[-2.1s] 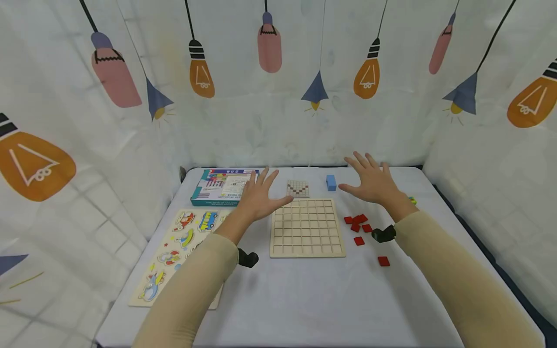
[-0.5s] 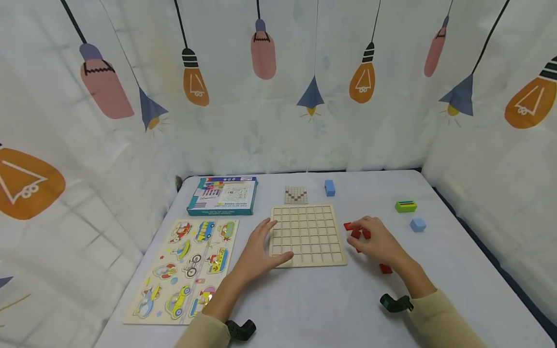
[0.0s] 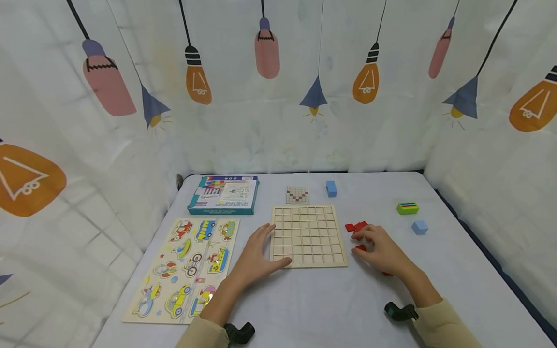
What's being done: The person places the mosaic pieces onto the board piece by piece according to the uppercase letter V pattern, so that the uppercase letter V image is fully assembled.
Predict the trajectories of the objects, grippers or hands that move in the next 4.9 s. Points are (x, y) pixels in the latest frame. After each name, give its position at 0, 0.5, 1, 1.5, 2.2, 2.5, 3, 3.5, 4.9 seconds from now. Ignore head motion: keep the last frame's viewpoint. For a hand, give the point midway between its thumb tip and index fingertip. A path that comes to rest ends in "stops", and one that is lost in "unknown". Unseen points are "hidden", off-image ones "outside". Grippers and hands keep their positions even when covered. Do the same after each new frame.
red square mosaic tile: (360, 248) (361, 249) (361, 250) (359, 248) (348, 246) (343, 247) (334, 249) (326, 249) (309, 248)
right hand: (345, 248) (349, 253) (351, 255) (349, 254) (337, 252) (332, 253) (322, 255) (314, 254) (295, 252)

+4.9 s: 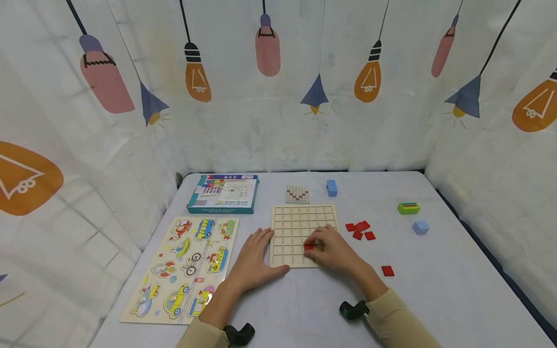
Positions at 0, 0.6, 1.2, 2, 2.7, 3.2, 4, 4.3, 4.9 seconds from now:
right hand: (295, 252) (294, 254) (298, 248) (313, 248) (329, 240) (338, 235) (348, 232) (351, 230) (352, 229)

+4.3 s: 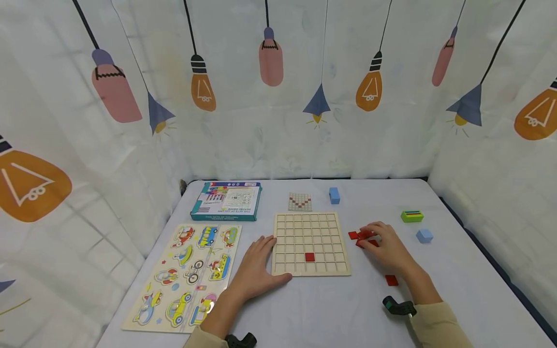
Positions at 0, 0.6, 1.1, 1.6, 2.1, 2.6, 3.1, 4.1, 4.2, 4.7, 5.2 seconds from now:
red square mosaic tile: (363, 235) (363, 234) (361, 236) (363, 236) (364, 238) (359, 236) (350, 237) (332, 241) (329, 242) (319, 246) (309, 246)
right hand: (354, 239) (355, 237) (354, 238) (354, 239) (356, 242) (352, 240) (341, 241) (322, 245) (319, 247) (309, 249) (299, 249)

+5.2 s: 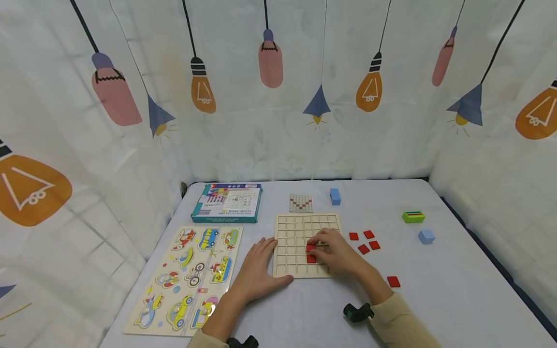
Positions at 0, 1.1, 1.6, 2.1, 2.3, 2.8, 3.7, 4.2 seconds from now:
right hand: (300, 251) (290, 252) (291, 252) (295, 248) (298, 248) (306, 246) (320, 242) (332, 238)

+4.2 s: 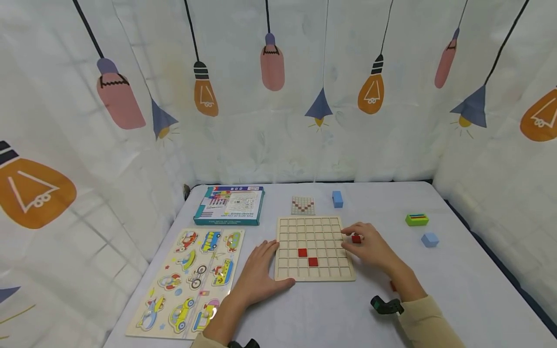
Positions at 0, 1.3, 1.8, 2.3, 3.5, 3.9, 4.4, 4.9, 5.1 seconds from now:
red square mosaic tile: (356, 239) (356, 238) (357, 239) (356, 239) (337, 238) (329, 240) (320, 243) (310, 245) (308, 247)
right hand: (334, 241) (346, 241) (347, 243) (346, 242) (327, 244) (319, 245) (309, 247) (299, 250) (296, 251)

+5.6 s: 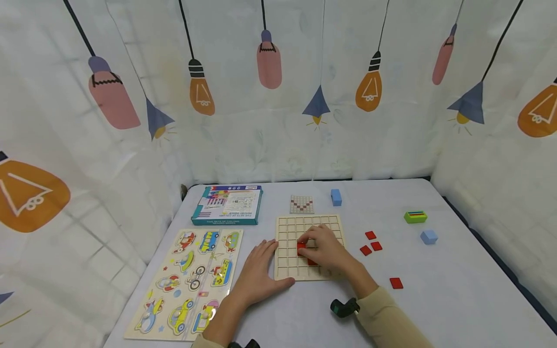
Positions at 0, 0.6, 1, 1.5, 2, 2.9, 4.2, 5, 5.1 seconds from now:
right hand: (290, 250) (281, 245) (280, 245) (280, 246) (281, 245) (297, 248) (328, 251) (343, 251) (344, 252)

